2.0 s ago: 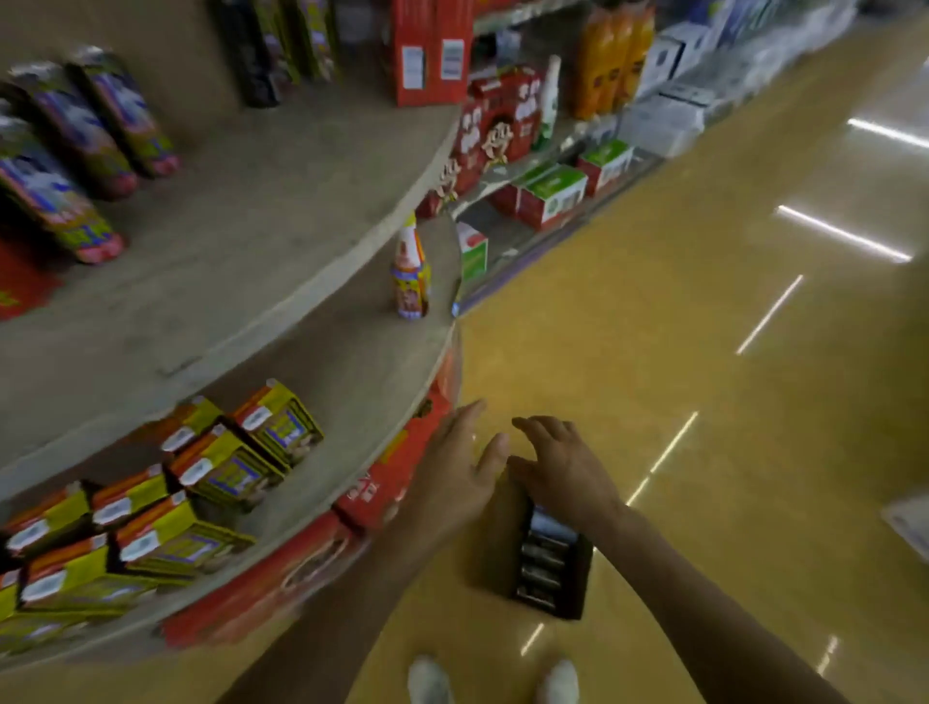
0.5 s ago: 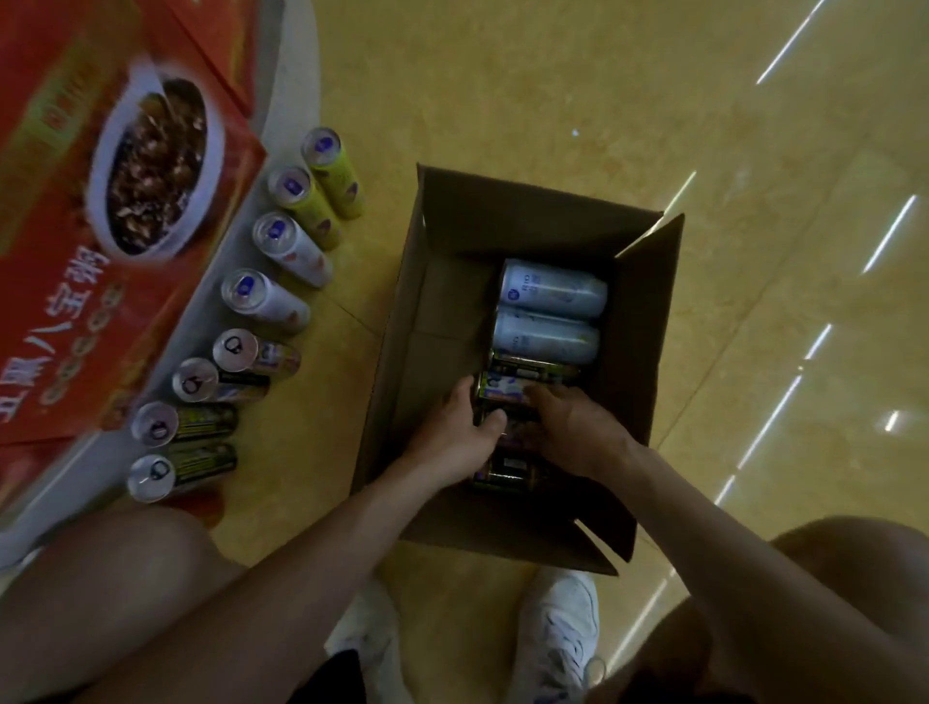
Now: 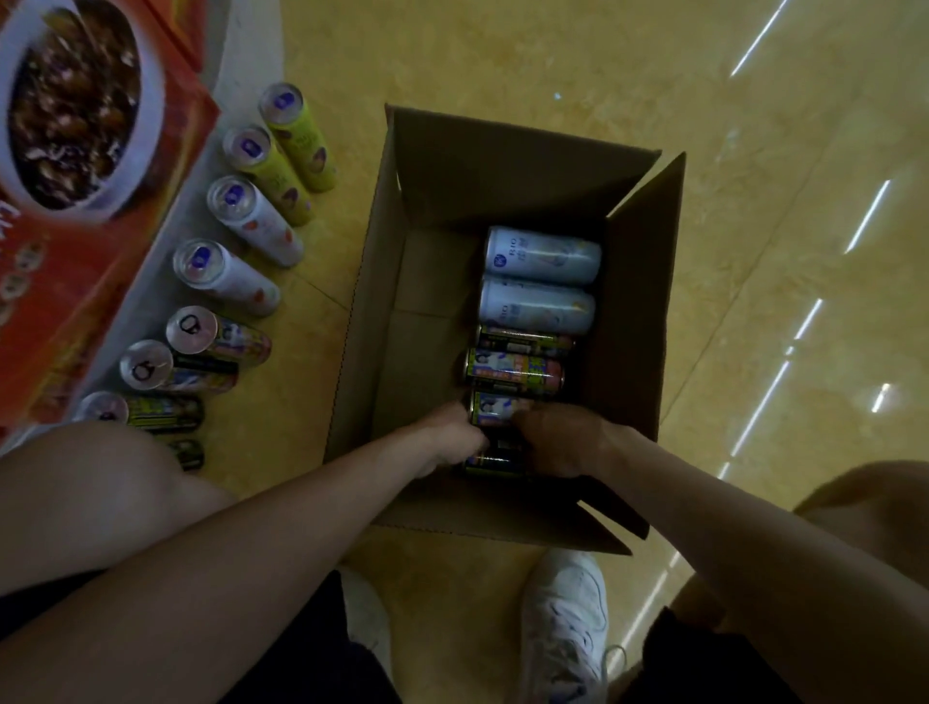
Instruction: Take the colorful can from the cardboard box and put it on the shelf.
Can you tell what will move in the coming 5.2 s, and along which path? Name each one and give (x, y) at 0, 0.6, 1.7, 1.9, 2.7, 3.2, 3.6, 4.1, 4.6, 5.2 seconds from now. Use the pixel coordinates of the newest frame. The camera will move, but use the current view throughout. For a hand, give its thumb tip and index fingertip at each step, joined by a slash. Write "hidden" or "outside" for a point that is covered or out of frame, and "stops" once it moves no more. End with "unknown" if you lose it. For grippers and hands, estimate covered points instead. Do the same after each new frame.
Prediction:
colorful coconut drink can: (496, 459) (503, 441) (474, 239) (467, 236) (449, 245) (470, 262) (461, 305) hidden hidden hidden
left hand: (487, 442)/(485, 423) (484, 443)/(490, 433) (492, 228)/(489, 204) (504, 238)/(457, 189) (491, 242)/(460, 205) (495, 271)/(450, 183) (500, 313)/(439, 236) unknown
right hand: (525, 448)/(514, 419) (529, 460)/(513, 432) (459, 274)/(458, 243) (431, 299)/(458, 259) (420, 318)/(454, 274) (450, 318)/(453, 284) (440, 389)/(445, 338) unknown

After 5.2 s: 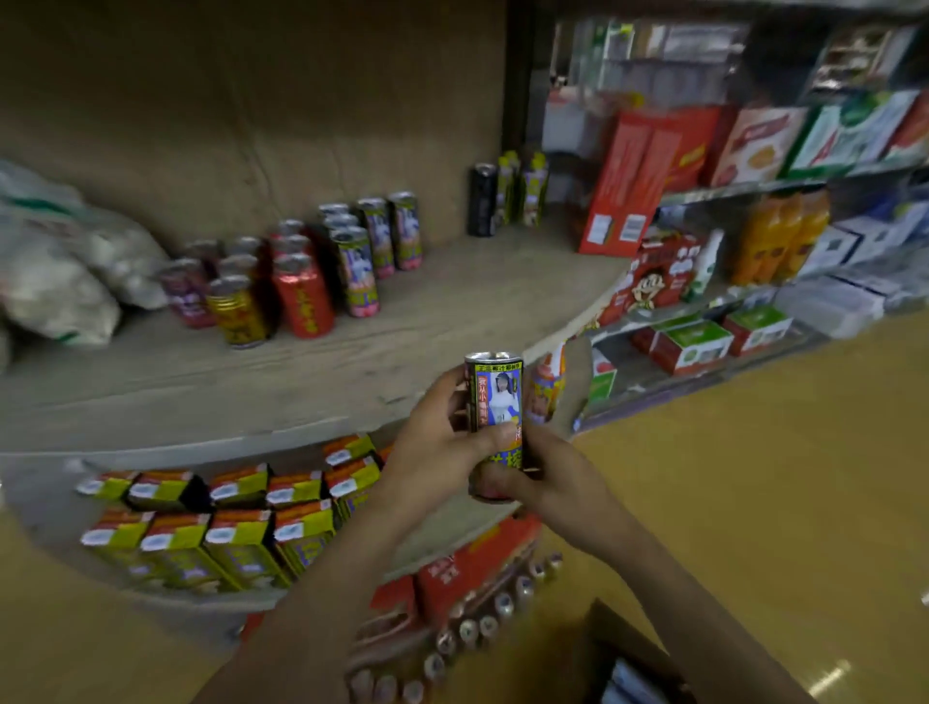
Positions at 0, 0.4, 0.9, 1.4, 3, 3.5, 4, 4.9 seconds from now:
colorful coconut drink can: (495, 424) (424, 363) (425, 300) (415, 279) (388, 248) stops
left hand: (509, 437)/(491, 376) (441, 375)/(417, 317) (443, 309)/(419, 266) (433, 280)/(399, 252) (415, 269)/(376, 259) (388, 306)/(375, 300) (381, 301)/(342, 280) (384, 309)/(343, 283)
right hand: (481, 462)/(485, 430) (416, 407)/(420, 378) (422, 343)/(424, 317) (412, 310)/(415, 288) (407, 268)/(399, 267) (397, 302)/(399, 283) (372, 311)/(373, 294) (363, 309)/(371, 293)

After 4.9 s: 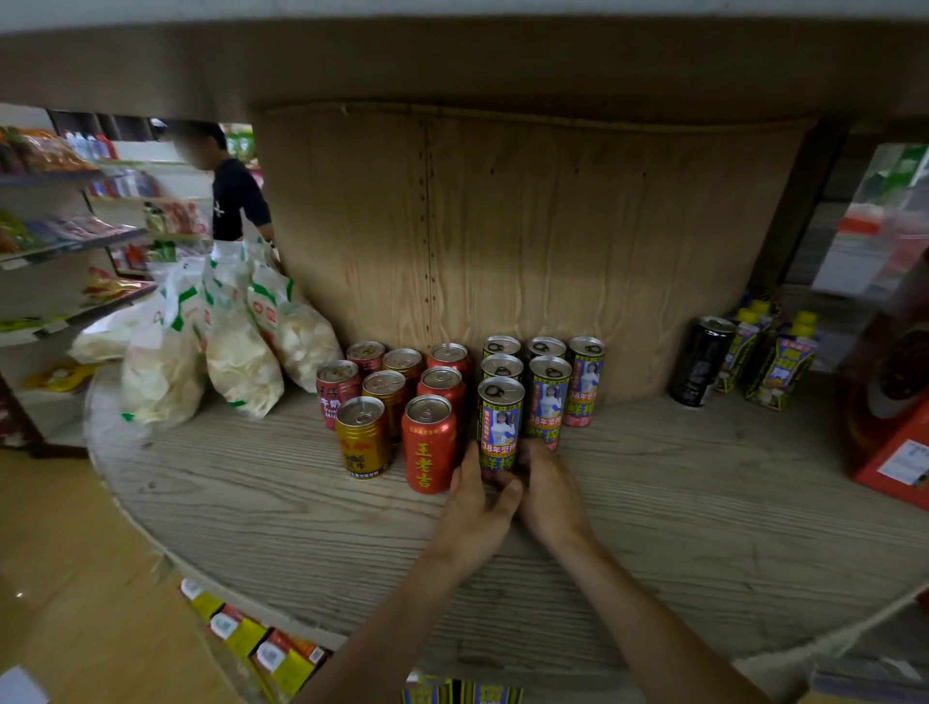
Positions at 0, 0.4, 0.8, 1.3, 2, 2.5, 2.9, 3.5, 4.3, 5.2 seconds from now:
left hand: (514, 486)/(479, 432) (513, 493)/(483, 441) (586, 640)/(562, 531) outside outside outside outside outside outside outside
right hand: (492, 471)/(509, 450) (516, 506)/(525, 467) (583, 656)/(600, 595) outside outside outside outside outside outside outside

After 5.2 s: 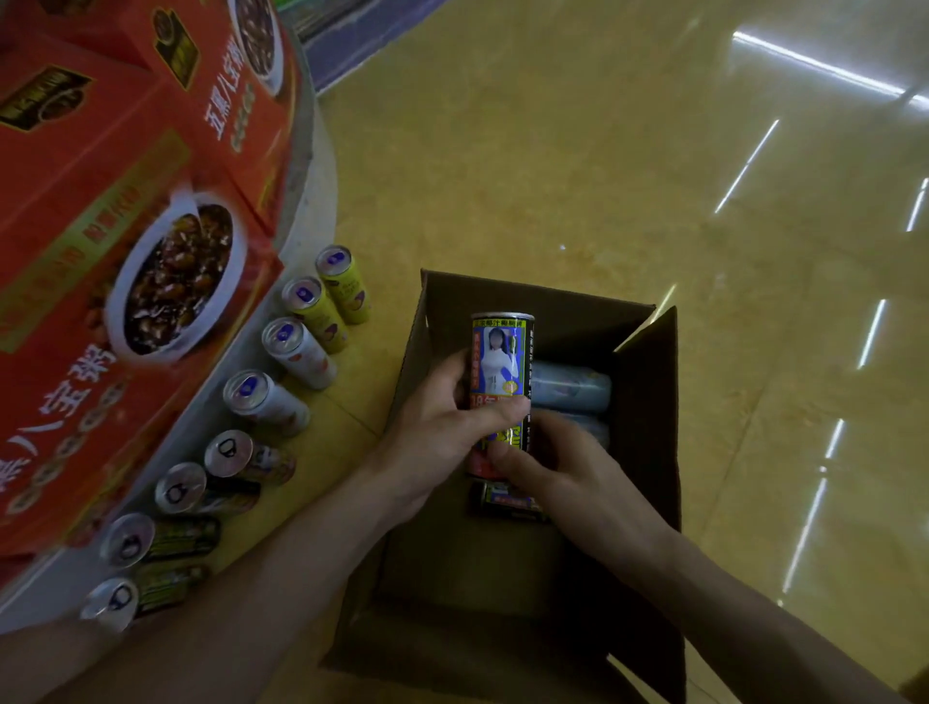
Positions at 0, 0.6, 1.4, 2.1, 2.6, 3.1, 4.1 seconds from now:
colorful coconut drink can: (499, 395) (485, 472) hidden hidden hidden hidden hidden
left hand: (525, 406)/(517, 368) (532, 478)/(498, 439) unknown
right hand: (487, 438)/(488, 424) (479, 549)/(472, 507) unknown

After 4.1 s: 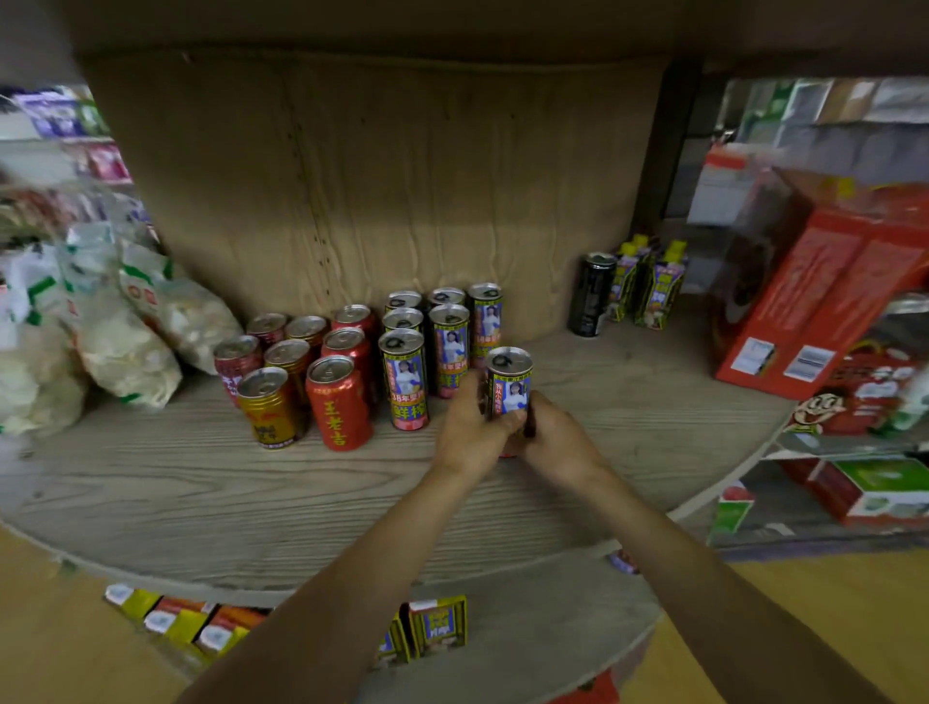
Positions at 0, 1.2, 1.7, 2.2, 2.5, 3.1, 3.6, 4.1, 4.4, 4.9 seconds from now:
colorful coconut drink can: (508, 399) (494, 343) (494, 343) (491, 345) (491, 345) (491, 345) hidden hidden hidden hidden
left hand: (524, 420)/(499, 377) (505, 385)/(474, 357) (505, 384)/(474, 358) (506, 426)/(488, 383) (526, 514)/(511, 451) outside outside outside outside outside
right hand: (492, 446)/(505, 406) (487, 379)/(505, 363) (484, 380)/(504, 366) (520, 435)/(525, 394) (546, 521)/(550, 468) outside outside outside outside outside

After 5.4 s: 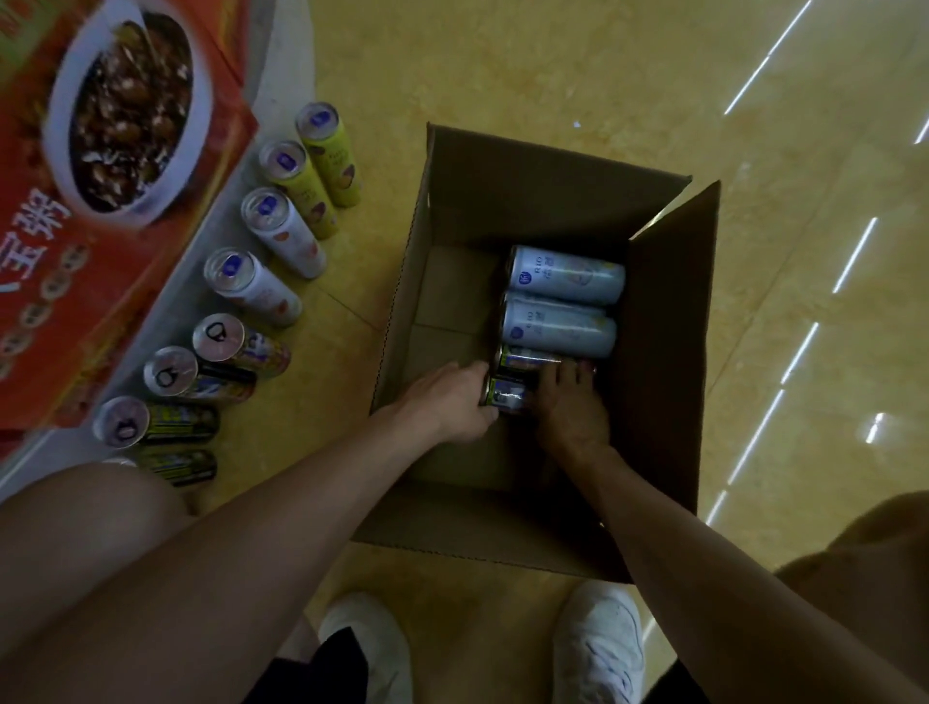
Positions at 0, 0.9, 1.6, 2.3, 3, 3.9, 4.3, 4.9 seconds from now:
colorful coconut drink can: (512, 395) (506, 349) (523, 290) (504, 274) hidden hidden hidden hidden
left hand: (498, 407)/(487, 366) (498, 352)/(487, 337) (536, 285)/(523, 246) (525, 293)/(493, 241) unknown
right hand: (541, 408)/(549, 372) (516, 387)/(544, 358) (503, 333)/(507, 313) (503, 329)/(493, 293) unknown

